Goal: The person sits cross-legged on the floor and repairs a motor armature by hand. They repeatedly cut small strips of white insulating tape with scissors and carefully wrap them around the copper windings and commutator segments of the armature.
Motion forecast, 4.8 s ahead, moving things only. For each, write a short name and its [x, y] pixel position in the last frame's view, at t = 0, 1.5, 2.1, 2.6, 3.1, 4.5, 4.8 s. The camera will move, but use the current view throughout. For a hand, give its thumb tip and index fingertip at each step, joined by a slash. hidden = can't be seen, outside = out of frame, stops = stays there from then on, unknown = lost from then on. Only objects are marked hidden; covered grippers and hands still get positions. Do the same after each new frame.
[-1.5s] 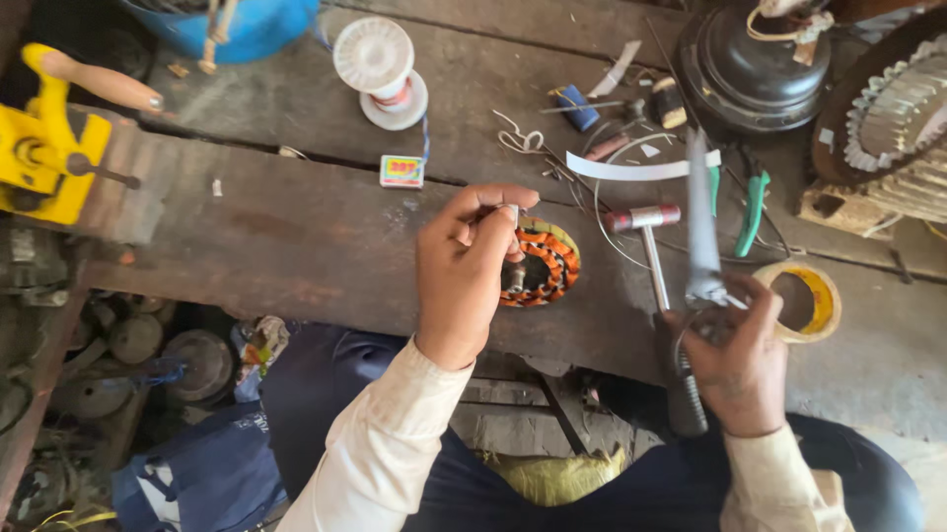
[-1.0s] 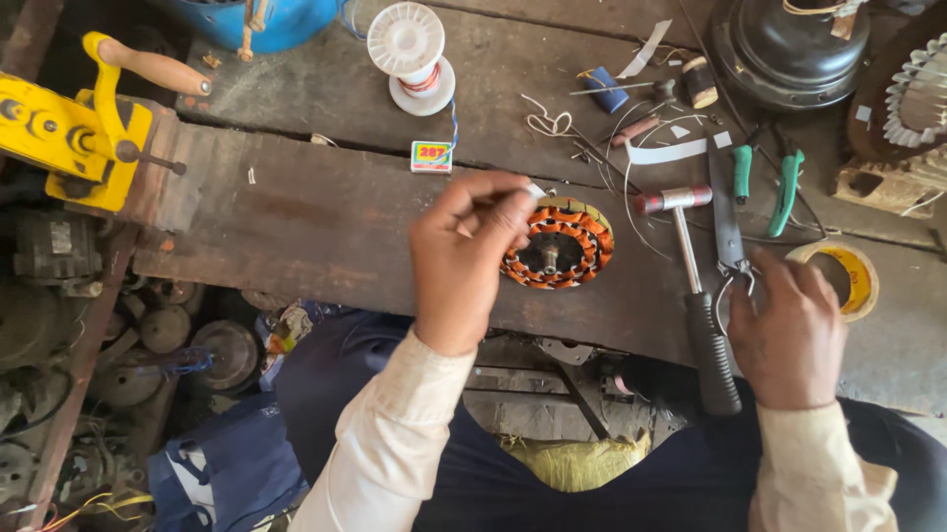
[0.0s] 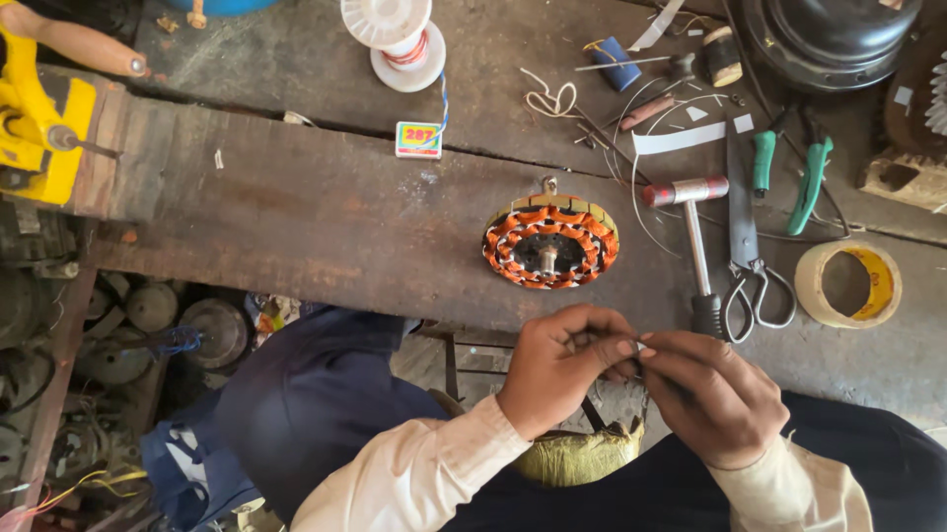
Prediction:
copper-wound motor armature with shaft: [550, 241] [550, 241] [550, 241] [550, 241] [560, 245] [614, 315] [604, 316]
small white insulation piece: [641, 347] [652, 342] [636, 360] [710, 347] [682, 315] [635, 333] [630, 339]
left hand: [623, 344]/[629, 334] [635, 346]/[641, 329] [629, 355]/[622, 355] [518, 239]/[515, 220] [555, 236]/[545, 204] [594, 337]/[617, 300] [593, 338]/[606, 326]
right hand: [647, 360]/[653, 352] [657, 354]/[664, 346] [650, 365]/[656, 355] [720, 357]/[732, 347] [694, 322]/[686, 302] [636, 350]/[644, 336] [635, 355]/[644, 344]

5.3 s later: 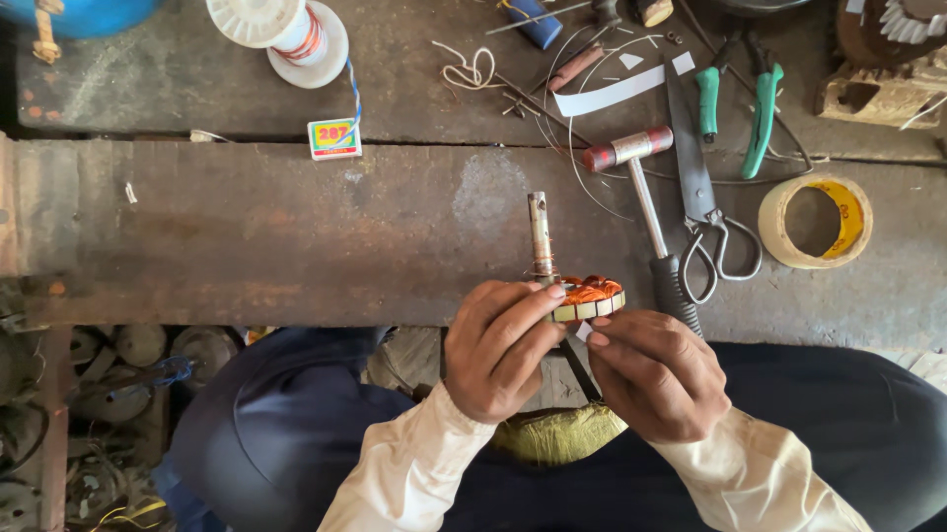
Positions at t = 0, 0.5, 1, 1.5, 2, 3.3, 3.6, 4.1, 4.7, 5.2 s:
copper-wound motor armature with shaft: [564, 299] [565, 295] [564, 295] [564, 296] [569, 293] [590, 272] [579, 261] [577, 269] [570, 280] [567, 293]
small white insulation piece: [583, 331] [583, 332] [580, 331] [584, 332] [589, 325] [622, 285] [615, 262] [608, 274] [598, 288] [597, 304]
left hand: [554, 324]/[549, 319] [556, 327]/[550, 321] [546, 327]/[554, 321] [557, 329]/[554, 326] [578, 330]/[569, 325] [594, 293]/[590, 282] [602, 283]/[586, 238] [610, 281]/[578, 245] [599, 297]/[570, 257] [594, 306]/[569, 275]
right hand: [586, 335]/[601, 335] [585, 331]/[606, 338] [585, 346]/[590, 340] [587, 334]/[603, 339] [594, 342]/[602, 327] [634, 301]/[651, 274] [636, 287]/[638, 247] [619, 284]/[625, 253] [610, 295]/[617, 264] [601, 305]/[619, 287]

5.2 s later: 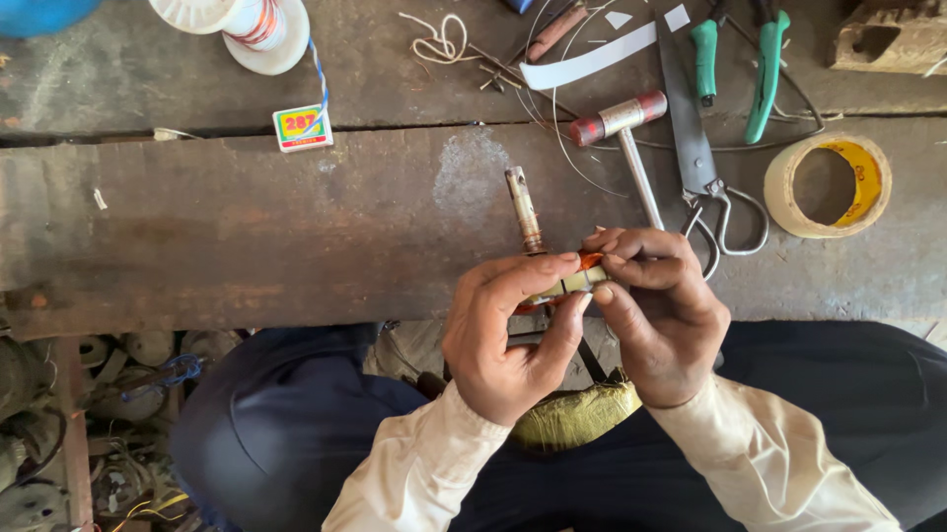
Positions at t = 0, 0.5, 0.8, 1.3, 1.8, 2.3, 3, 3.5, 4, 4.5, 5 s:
copper-wound motor armature with shaft: [556, 281] [556, 292] [553, 297] [549, 298] [552, 297] [519, 309] [522, 314] [523, 310] [521, 309] [519, 309] [508, 293]
left hand: [584, 294]/[552, 264] [593, 346]/[565, 300] [591, 365]/[578, 321] [589, 369]/[574, 328] [585, 368]/[568, 325] [515, 370]/[501, 328] [528, 380]/[514, 338] [532, 372]/[516, 330] [530, 339]/[523, 296] [537, 336]/[527, 300] [505, 320]/[501, 271]
right hand: [595, 291]/[612, 271] [583, 328]/[619, 300] [582, 352]/[617, 320] [578, 357]/[610, 328] [575, 353]/[608, 315] [517, 372]/[563, 305] [517, 372]/[545, 309] [522, 369]/[541, 311] [532, 331]/[549, 271] [537, 311]/[553, 272] [535, 303]/[558, 238]

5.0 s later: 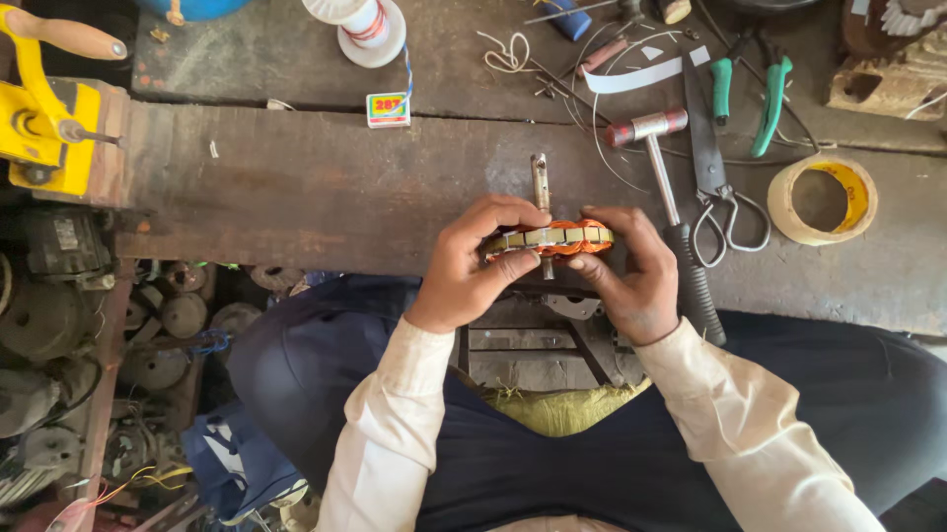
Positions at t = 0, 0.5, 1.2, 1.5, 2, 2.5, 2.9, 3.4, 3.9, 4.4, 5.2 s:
copper-wound motor armature with shaft: [546, 239] [556, 225] [566, 224] [568, 226] [566, 222] [574, 220] [578, 200] [566, 175] [560, 211] stops
large metal scissors: [710, 177] [710, 177] [710, 177] [710, 177] [710, 177] [710, 177] [710, 177] [710, 177] [710, 177] [714, 180] [641, 257]
long white insulating strip: [635, 78] [635, 78] [635, 78] [635, 78] [635, 78] [635, 78] [635, 78] [635, 78] [635, 78] [642, 74] outside
left hand: [541, 261]/[543, 218] [553, 248]/[550, 206] [571, 257]/[570, 208] [570, 253]/[571, 201] [567, 250]/[557, 234] [571, 249]/[563, 235] [561, 222]/[569, 220] [545, 193]/[546, 175] [530, 138]/[516, 107] [595, 77]/[599, 66] [543, 33]/[542, 7]
right hand: [564, 261]/[588, 210] [564, 257]/[585, 209] [590, 255]/[605, 240] [585, 256]/[594, 244] [584, 264]/[590, 255] [582, 262]/[595, 256] [584, 242]/[605, 226] [567, 202]/[579, 175] [721, 192]/[743, 149] [718, 225]/[757, 172] [661, 333]/[615, 252]

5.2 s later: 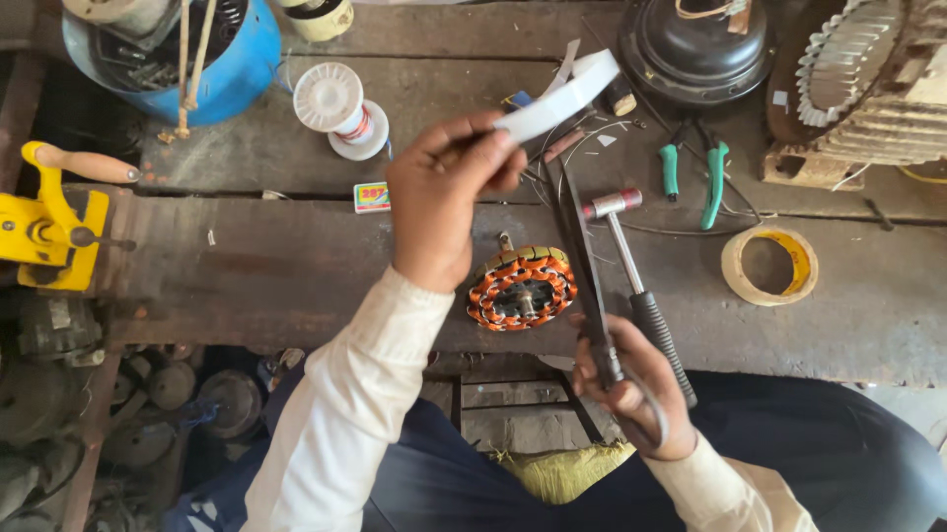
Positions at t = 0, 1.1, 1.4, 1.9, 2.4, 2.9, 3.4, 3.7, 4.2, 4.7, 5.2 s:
large metal scissors: [598, 325] [597, 304] [597, 307] [678, 241] [604, 197] stops
long white insulating strip: [562, 100] [608, 145] [572, 143] stops
small white insulation piece: hidden [549, 174] [546, 178] [481, 202] [540, 251] [551, 259] [554, 263] [552, 268] [550, 258] [558, 268] [546, 271]
left hand: [496, 141]/[495, 120] [538, 185]/[541, 166] [537, 189]/[539, 169] [478, 212]/[476, 191] [525, 261]/[524, 245] [534, 257]/[541, 249] [540, 253]/[538, 252] [538, 262]/[543, 255] [537, 266]/[531, 230] [547, 276]/[549, 256] [537, 272]/[539, 263]
right hand: [622, 396]/[578, 320] [582, 375]/[576, 311] [579, 371]/[576, 310] [667, 283]/[697, 244] [566, 280]/[568, 242] [556, 272]/[558, 258] [567, 271]/[574, 257] [554, 282]/[564, 258] [566, 271]/[562, 250] [570, 278]/[569, 264] [562, 276]/[562, 260]

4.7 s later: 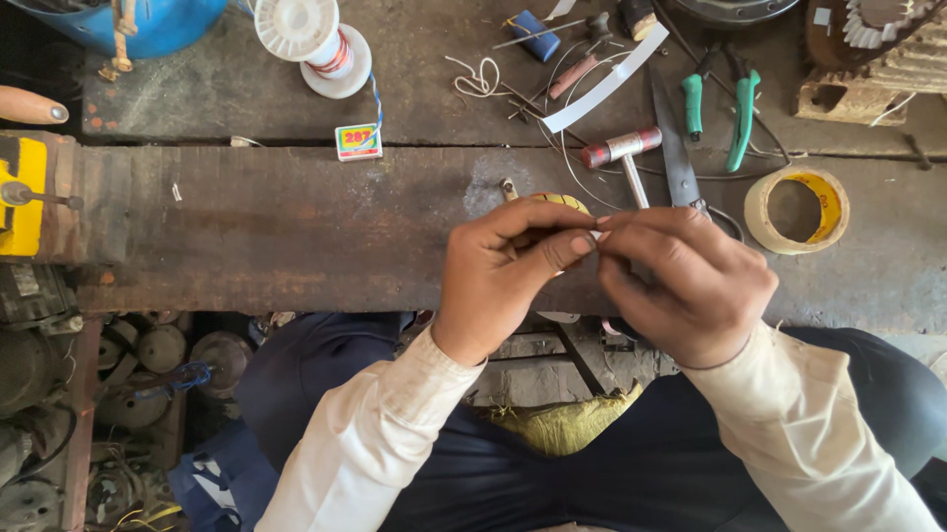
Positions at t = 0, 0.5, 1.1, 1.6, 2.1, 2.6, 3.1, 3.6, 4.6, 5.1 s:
copper-wound motor armature with shaft: [547, 214] [547, 214] [535, 236] [556, 234] [573, 244] [575, 248] [581, 248] [586, 245] [558, 236] [565, 241]
small white insulation piece: [596, 235] [581, 238] [650, 199] [582, 256] [598, 267] [607, 267] [601, 267] [608, 268] [573, 255] [577, 262]
left hand: [581, 243]/[583, 219] [569, 238]/[571, 227] [524, 233]/[489, 184] [564, 265]/[545, 230] [568, 283]/[568, 267] [573, 289]/[579, 269] [583, 288]/[582, 273] [590, 284]/[598, 269] [571, 262]/[551, 237] [574, 264]/[556, 248]
right hand: [610, 246]/[614, 231] [599, 244]/[603, 225] [650, 202]/[652, 192] [596, 267]/[596, 251] [617, 275]/[610, 261] [615, 267]/[621, 261] [613, 281]/[608, 263] [621, 279]/[614, 266] [585, 269]/[593, 247] [586, 271]/[599, 263]

